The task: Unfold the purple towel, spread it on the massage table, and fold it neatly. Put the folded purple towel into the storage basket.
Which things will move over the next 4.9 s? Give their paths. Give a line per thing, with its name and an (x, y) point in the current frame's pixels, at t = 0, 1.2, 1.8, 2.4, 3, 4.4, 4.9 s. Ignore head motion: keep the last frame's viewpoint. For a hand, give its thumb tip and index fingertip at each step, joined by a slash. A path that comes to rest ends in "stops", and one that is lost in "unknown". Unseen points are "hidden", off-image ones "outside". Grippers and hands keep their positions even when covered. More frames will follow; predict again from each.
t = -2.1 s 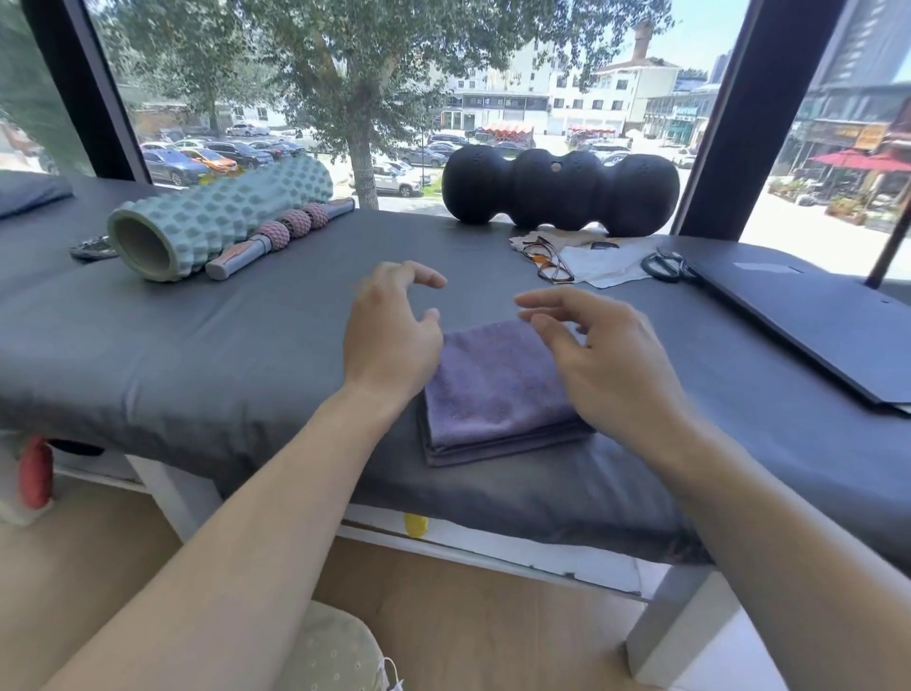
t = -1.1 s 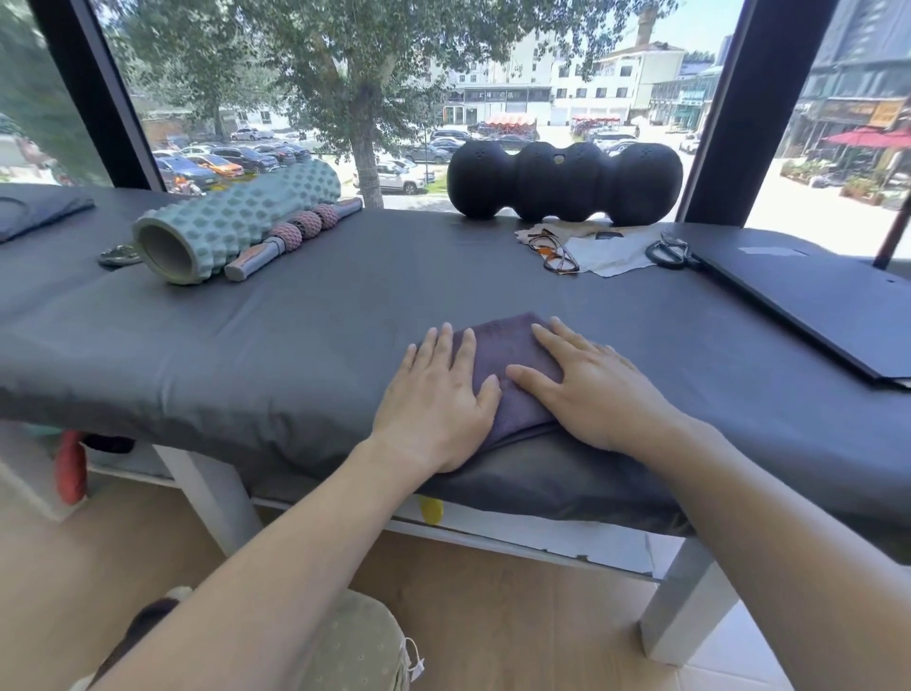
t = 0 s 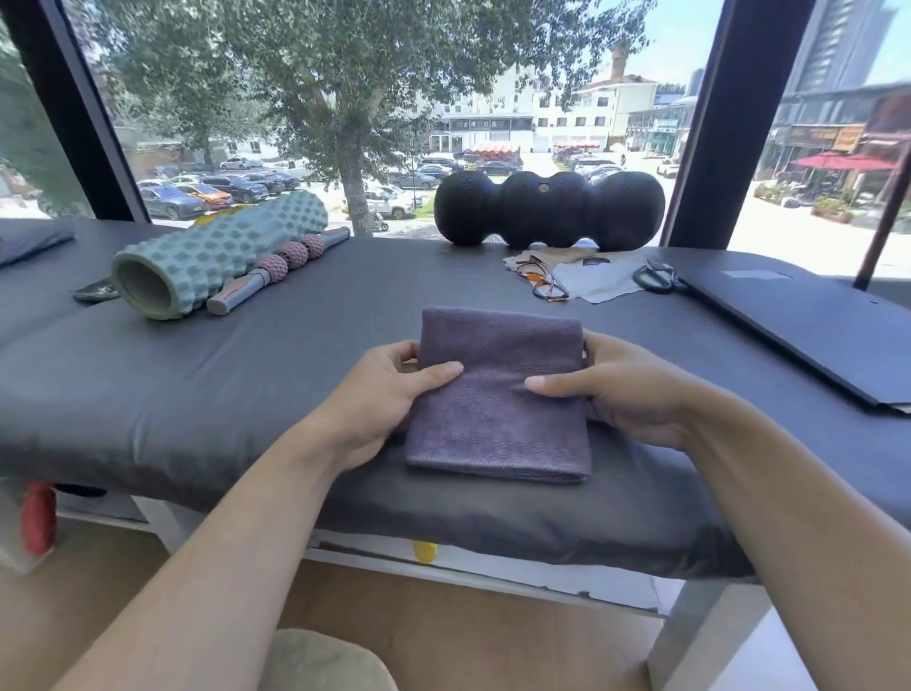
purple towel: (500, 393) (499, 418) (502, 428) (500, 412) (494, 384) (174, 674) outside
left hand: (459, 372)/(453, 368) (439, 361)/(439, 381) (466, 442)/(473, 389) (478, 414)/(467, 413) (454, 368)/(436, 330) (143, 589)/(150, 595) outside/(155, 667)
right hand: (529, 388)/(515, 348) (561, 403)/(526, 399) (527, 455)/(507, 372) (521, 438)/(533, 402) (532, 406)/(532, 362) (175, 675)/(193, 633) outside

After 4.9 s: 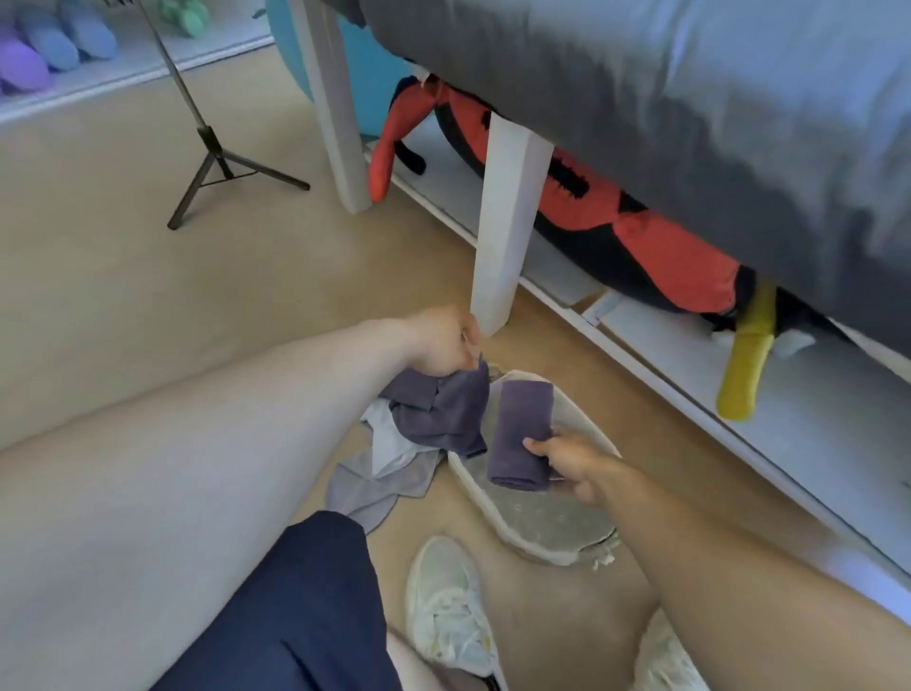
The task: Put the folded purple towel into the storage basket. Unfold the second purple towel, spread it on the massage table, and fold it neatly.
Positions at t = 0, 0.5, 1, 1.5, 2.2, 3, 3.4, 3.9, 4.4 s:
purple towel: (521, 433) (506, 438) (499, 434) (498, 433) (506, 434) stops
purple towel: (438, 406) (420, 380) (400, 412) (367, 420) (420, 387) (707, 390) outside outside (882, 322)
left hand: (475, 362)/(476, 345) (448, 408)/(456, 396) (398, 370)/(394, 359) (396, 371)/(396, 370) (458, 351)/(466, 351) outside outside outside outside
right hand: (523, 442)/(524, 441) (499, 448)/(495, 449) (491, 443)/(492, 444) (491, 444)/(492, 445) (471, 418)/(478, 370) outside unknown

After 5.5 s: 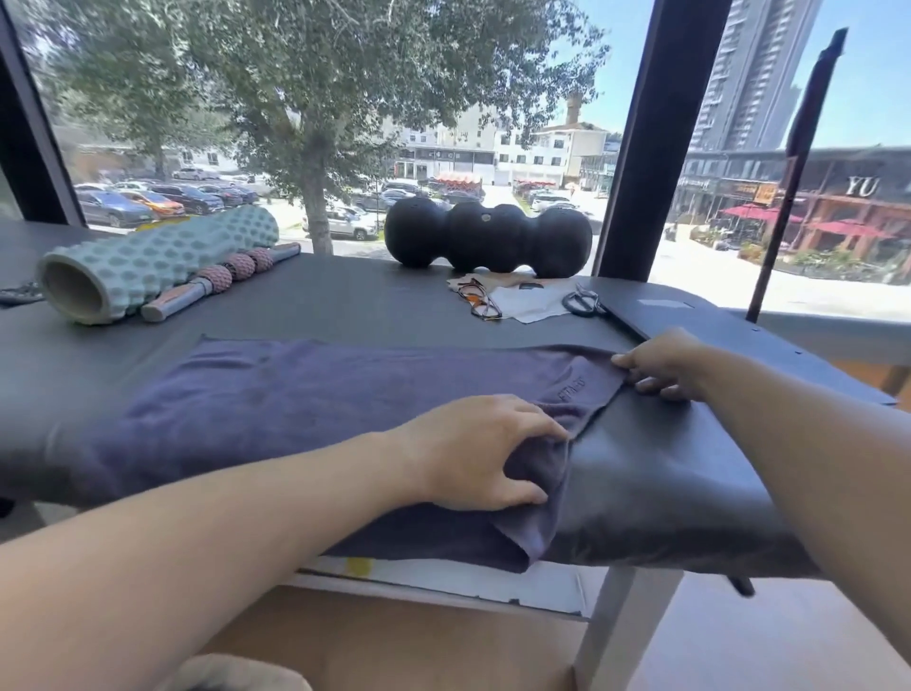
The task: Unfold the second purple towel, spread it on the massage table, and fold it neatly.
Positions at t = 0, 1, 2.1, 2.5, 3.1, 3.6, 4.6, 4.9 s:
purple towel: (363, 420) (420, 451) (304, 474) (284, 488) (314, 477) (448, 484) (443, 486) (437, 481)
left hand: (546, 493)/(566, 433) (677, 429)/(684, 448) (170, 463)/(196, 475) (108, 510)/(128, 528) (155, 480)/(127, 485) (274, 396)/(268, 373) (293, 372)/(284, 379) (284, 360)/(279, 366)
right hand: (614, 363)/(625, 370) (639, 289)/(646, 294) (280, 248)/(287, 267) (221, 301)/(234, 322) (283, 350)/(318, 351) (506, 387)/(553, 399) (507, 372)/(529, 367) (511, 357)/(532, 358)

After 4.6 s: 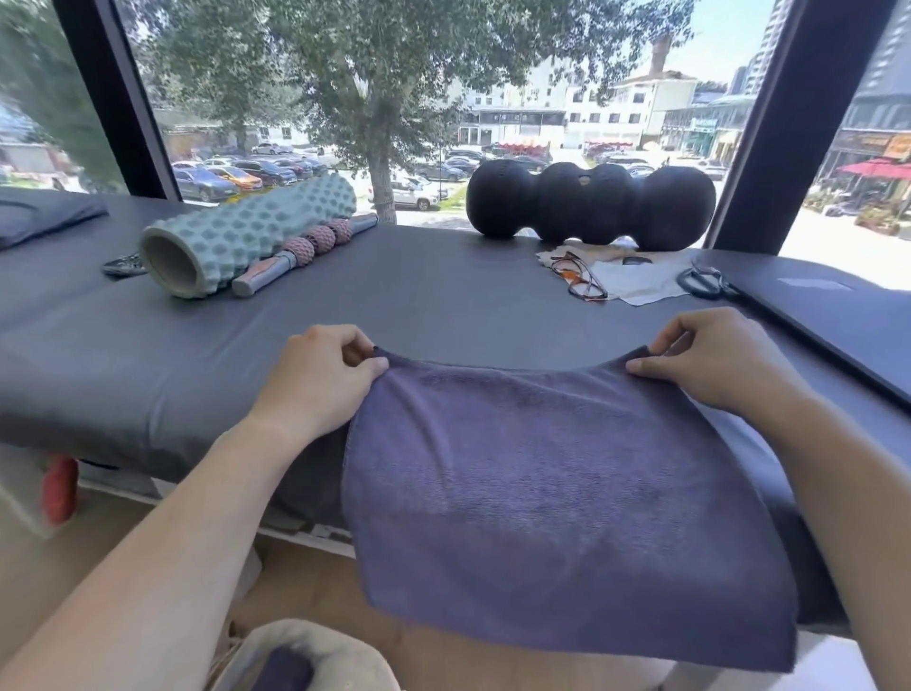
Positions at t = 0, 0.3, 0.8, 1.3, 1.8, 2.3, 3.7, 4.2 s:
purple towel: (555, 502) (548, 495) (543, 500) (542, 468) (549, 474) (552, 475) (560, 467) (560, 467)
left hand: (385, 358)/(375, 365) (375, 344)/(370, 351) (396, 373)/(378, 378) (404, 296)/(404, 314) (418, 335)/(405, 322) (468, 334)/(450, 296) (470, 326)/(453, 297) (510, 482)/(506, 423)
right hand: (627, 367)/(656, 363) (632, 349)/(659, 351) (621, 387)/(669, 400) (676, 337)/(683, 329) (667, 329)/(678, 333) (647, 373)/(671, 339) (611, 366)/(638, 339) (569, 441)/(556, 385)

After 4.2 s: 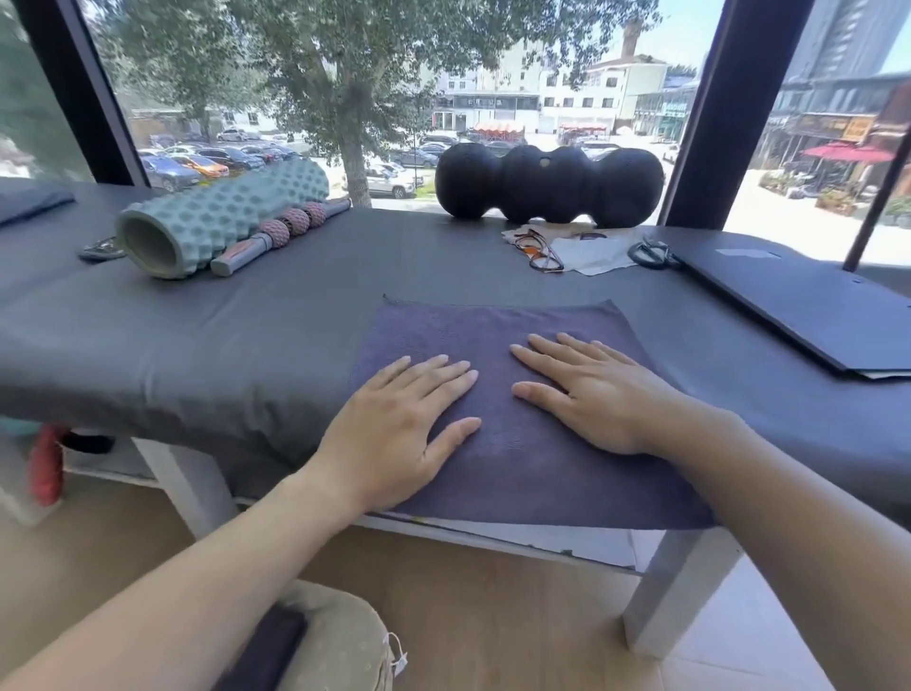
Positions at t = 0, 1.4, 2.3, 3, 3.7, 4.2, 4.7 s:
purple towel: (512, 410) (501, 371) (522, 351) (524, 348) (545, 344) stops
left hand: (470, 419)/(469, 374) (339, 351)/(343, 368) (405, 291)/(405, 302) (423, 299)/(392, 266) (523, 331)/(508, 308) (552, 375)/(512, 321) (489, 346)/(460, 310)
right hand: (520, 383)/(512, 341) (659, 346)/(650, 363) (627, 315)/(640, 335) (609, 334)/(665, 361) (544, 330)/(546, 290) (607, 356)/(609, 326) (519, 355)/(534, 312)

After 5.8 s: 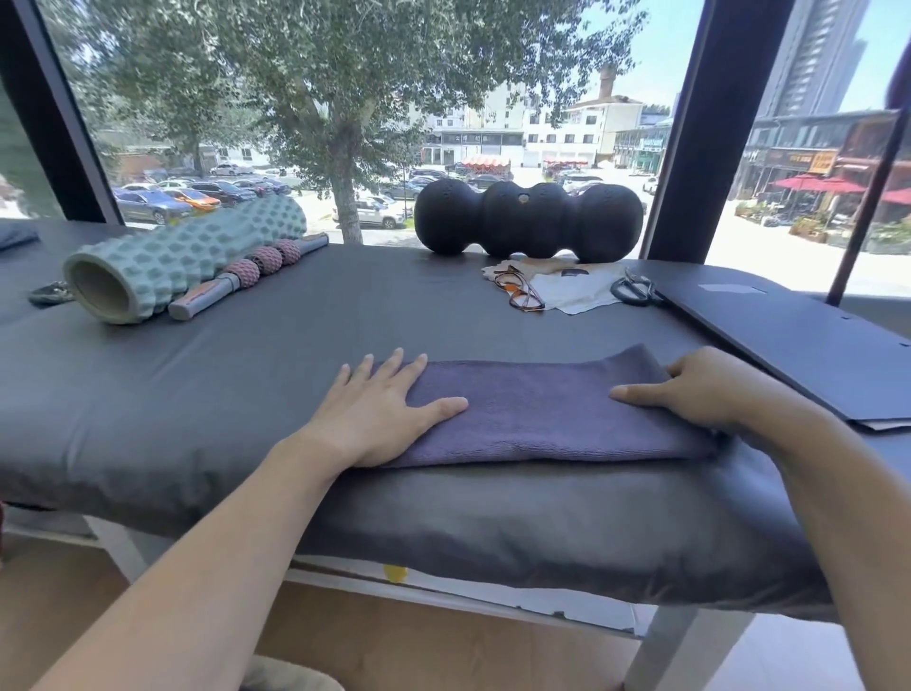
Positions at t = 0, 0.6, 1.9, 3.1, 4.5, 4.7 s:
purple towel: (538, 413) (555, 401) (473, 422) (507, 401) (470, 414) (473, 420)
left hand: (462, 399)/(426, 354) (454, 395)/(446, 367) (426, 370)/(414, 382) (456, 356)/(424, 332) (405, 398)/(412, 393) (400, 397)/(416, 398)
right hand: (612, 392)/(676, 415) (582, 302)/(584, 265) (495, 418)/(498, 356) (524, 360)/(533, 313) (548, 393)/(527, 383) (558, 404)/(541, 401)

